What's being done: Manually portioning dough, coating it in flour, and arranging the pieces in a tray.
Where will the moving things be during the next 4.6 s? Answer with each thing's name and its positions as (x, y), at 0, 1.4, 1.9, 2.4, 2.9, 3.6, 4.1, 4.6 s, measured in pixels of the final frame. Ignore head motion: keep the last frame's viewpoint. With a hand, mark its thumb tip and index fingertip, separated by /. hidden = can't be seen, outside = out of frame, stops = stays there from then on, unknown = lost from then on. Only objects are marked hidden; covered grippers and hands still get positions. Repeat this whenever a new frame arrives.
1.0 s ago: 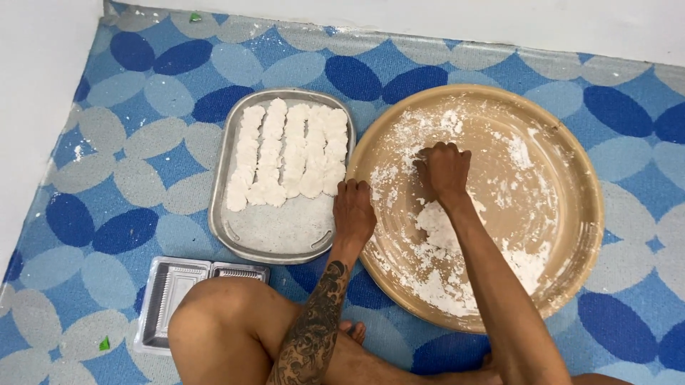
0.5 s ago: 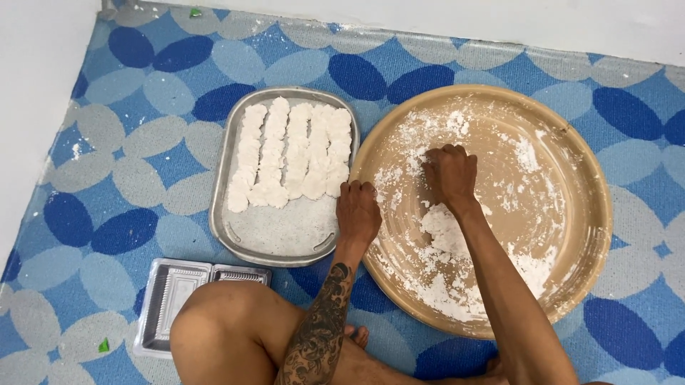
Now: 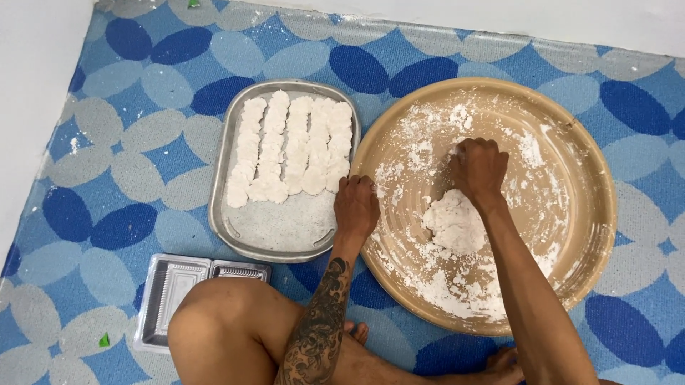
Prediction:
left hand: (371, 197)/(371, 193) (359, 192)/(359, 180) (360, 171)/(363, 160) (360, 154)/(367, 136) (365, 148)/(374, 129) (367, 143)/(376, 127) (366, 159)/(378, 148) (391, 203)/(392, 192)
right hand: (457, 162)/(460, 154) (412, 239)/(394, 226) (441, 293)/(429, 288) (390, 236)/(373, 220) (425, 288)/(410, 282) (442, 271)/(434, 267) (417, 258)/(407, 250) (429, 238)/(426, 236)

